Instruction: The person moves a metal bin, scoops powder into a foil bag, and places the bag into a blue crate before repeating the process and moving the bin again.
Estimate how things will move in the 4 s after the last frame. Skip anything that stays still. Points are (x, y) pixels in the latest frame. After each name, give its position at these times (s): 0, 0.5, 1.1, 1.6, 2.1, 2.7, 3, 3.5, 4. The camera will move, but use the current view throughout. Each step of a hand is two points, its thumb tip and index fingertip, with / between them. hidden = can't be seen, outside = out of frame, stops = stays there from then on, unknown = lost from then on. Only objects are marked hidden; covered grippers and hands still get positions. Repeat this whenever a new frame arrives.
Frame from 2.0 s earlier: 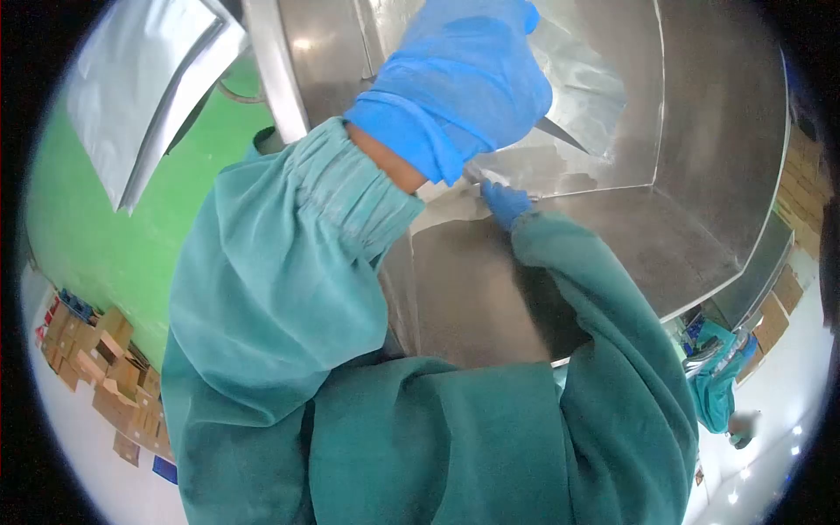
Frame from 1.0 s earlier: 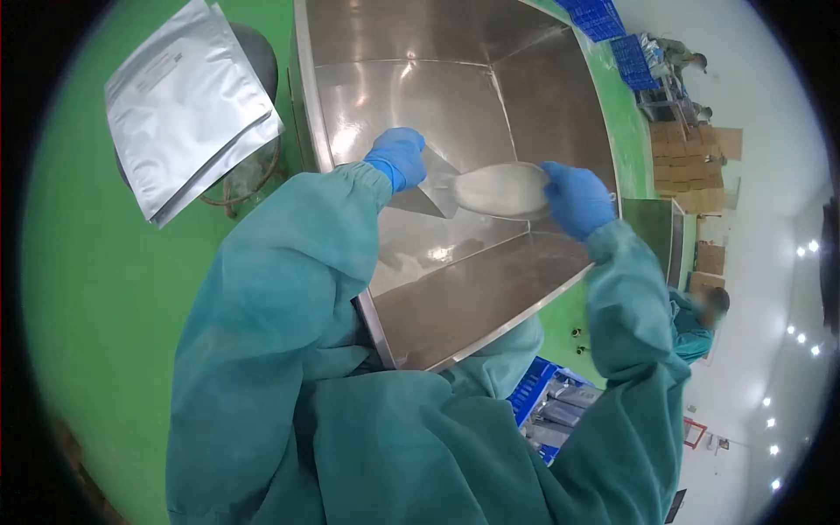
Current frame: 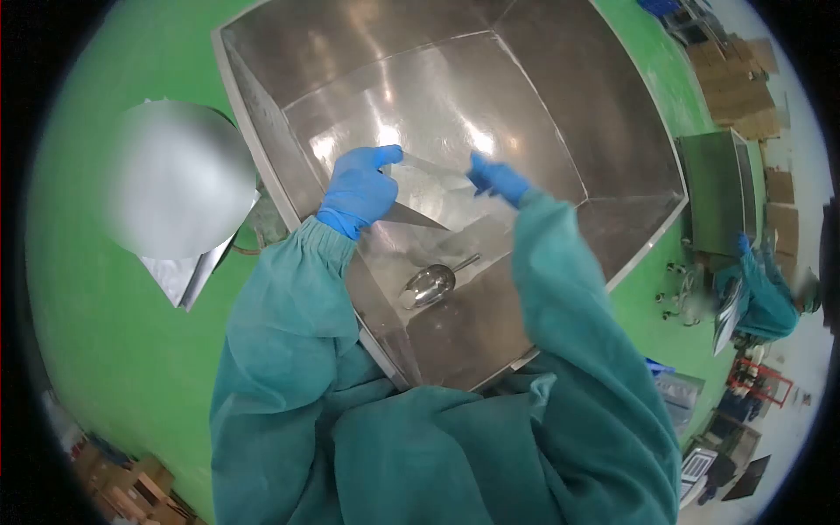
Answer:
metal scoop: (430, 285) (430, 285) (430, 285) (430, 285) (430, 285) (430, 285) (430, 285) (430, 285) (404, 252)
silver foil bag: (427, 194) (490, 261) (686, 514) (662, 476) (651, 465) (666, 477) hidden hidden hidden
left hand: (381, 175)/(396, 157) (404, 311)/(418, 289) outside (683, 483)/(679, 478) (670, 469)/(664, 455) (375, 194)/(366, 184) (397, 256)/(396, 237) (370, 246)/(379, 235) (365, 237)/(376, 224)
right hand: (468, 187)/(470, 182) (567, 259)/(568, 248) (712, 511)/(715, 499) (692, 471)/(689, 471) (667, 468)/(668, 470) (592, 411)/(598, 378) (470, 251)/(468, 232) (446, 270)/(439, 258) (432, 235)/(409, 227)

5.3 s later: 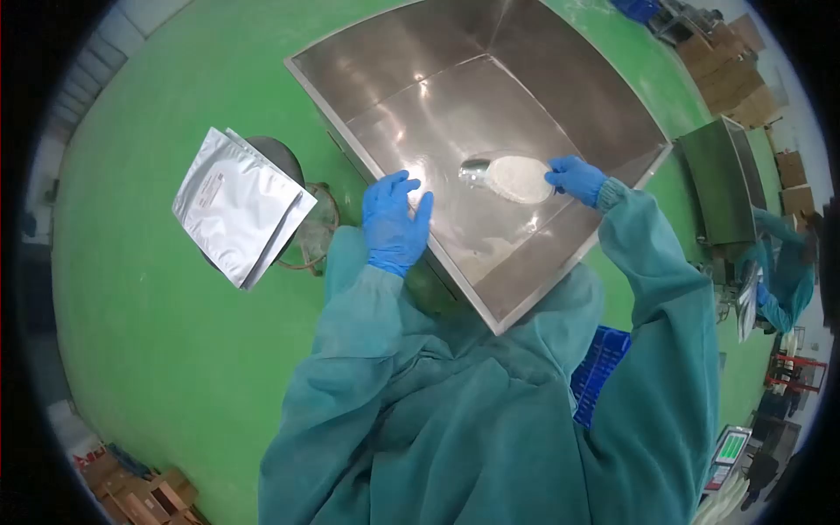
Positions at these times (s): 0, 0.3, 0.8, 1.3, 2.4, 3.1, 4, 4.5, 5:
metal scoop: (512, 179) (540, 201) (520, 226) (524, 217) (589, 242) (559, 203) (477, 151) stops
silver foil bag: (236, 206) (225, 207) (227, 200) (235, 199) (461, 126) (498, 211) (438, 145) (445, 126) (440, 131)
left hand: (423, 195)/(414, 180) (265, 244)/(255, 231) (249, 246)/(248, 235) (257, 246)/(251, 238) (490, 183)/(487, 166) (524, 199)/(515, 193) (398, 141)/(399, 125) (376, 157)/(378, 142) (379, 145)/(381, 132)
right hand: (548, 178)/(544, 177) (577, 207)/(574, 213) (558, 229)/(559, 239) (561, 226)/(556, 229) (619, 240)/(615, 246) (574, 205)/(575, 203) (502, 198)/(501, 193) (483, 262)/(483, 260) (463, 226)/(456, 219)

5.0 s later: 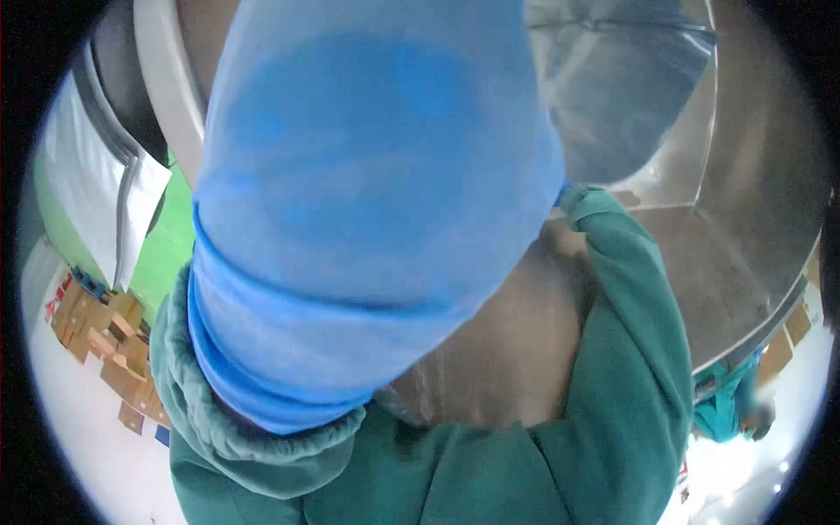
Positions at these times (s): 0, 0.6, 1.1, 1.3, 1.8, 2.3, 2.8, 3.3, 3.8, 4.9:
metal scoop: (632, 145) (632, 145) (554, 115) (509, 149) (461, 238) (482, 247) (477, 243) (505, 223) (497, 236) (780, 418)
silver foil bag: (617, 85) (578, 87) (603, 116) (598, 141) (617, 151) (606, 133) (602, 146) (595, 137) (603, 161) (648, 215)
left hand: (361, 37)/outside (414, 28)/outside (428, 68)/outside (442, 79)/outside (461, 41)/outside (440, 22)/outside (443, 21)/outside (436, 10)/outside (455, 67)/outside (553, 187)/(583, 118)
right hand: (506, 186)/(502, 161) (430, 185)/(425, 156) (595, 121)/(611, 101) (560, 164)/(552, 134) (509, 235)/(482, 208) (520, 215)/(504, 193) (528, 230)/(501, 210) (548, 210)/(526, 184) (556, 228)/(529, 207) unknown

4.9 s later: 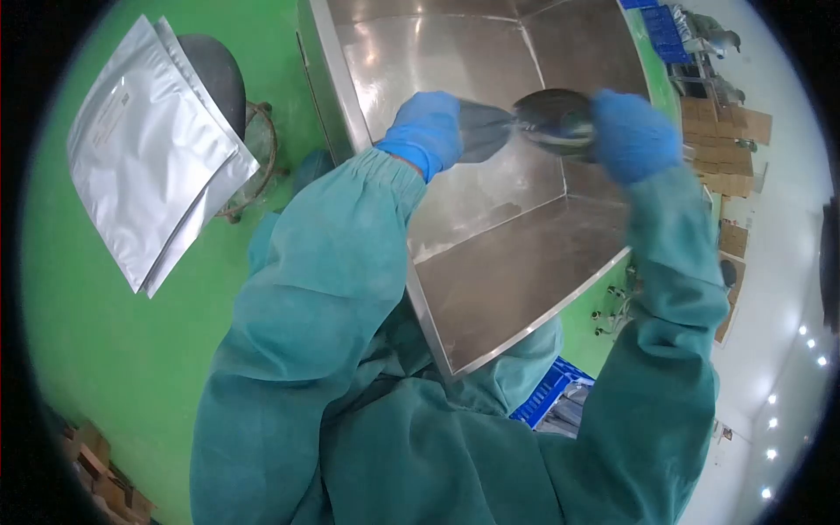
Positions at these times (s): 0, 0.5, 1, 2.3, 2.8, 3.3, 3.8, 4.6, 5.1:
metal scoop: (556, 122) (400, 213) (402, 255) hidden hidden hidden hidden hidden hidden
silver foil bag: (480, 131) (449, 124) (454, 122) (704, 132) (124, 86) (131, 117) (147, 99) hidden hidden
left hand: (445, 135)/(447, 115) (419, 97)/(426, 91) (416, 89)/(423, 78) unknown
right hand: (601, 130)/(603, 114) (439, 209)/(415, 197) (435, 245)/(411, 238) (814, 296)/(815, 266) (575, 270)/(583, 276) (615, 253)/(614, 254) (647, 235)/(642, 239) (626, 179)/(626, 183) outside/(575, 4)

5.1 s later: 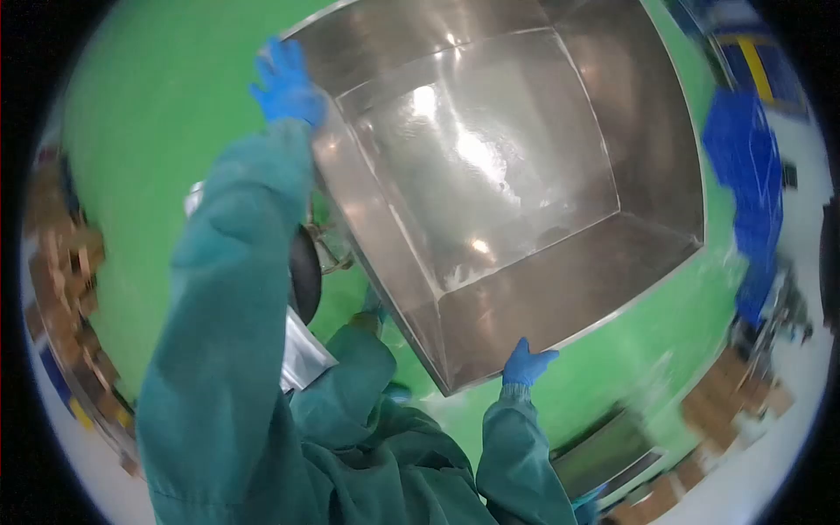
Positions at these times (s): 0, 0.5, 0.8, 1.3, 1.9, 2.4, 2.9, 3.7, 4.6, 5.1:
left hand: (309, 80)/(290, 41) (254, 44)/(242, 12) (231, 14)/outside (151, 61)/(132, 63) (122, 89)/(100, 116) (87, 196)/(77, 235) (92, 297)/(95, 324) (119, 415)/(128, 426) (195, 503)/(201, 508) (223, 522)/outside
right hand: (525, 338)/(554, 348) (530, 154)/(566, 159) (531, 63)/(563, 61) outside outside (137, 16)/(138, 5) (61, 169)/(59, 161) (72, 337)/(69, 333) (141, 464)/(135, 460) (174, 494)/(170, 491)

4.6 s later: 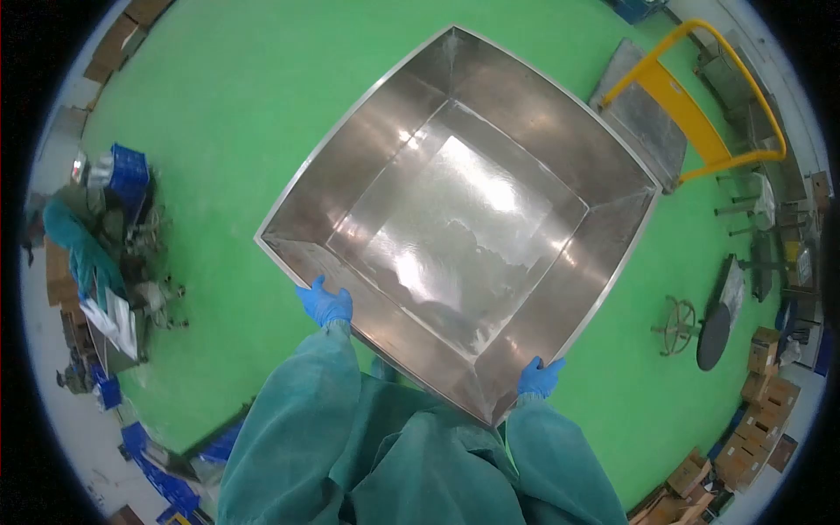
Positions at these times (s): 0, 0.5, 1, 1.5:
left hand: (339, 293)/(319, 281) (318, 86)/(307, 79) outside outside
right hand: (539, 361)/(563, 360) (486, 138)/(506, 143) (495, 30)/(512, 35) outside

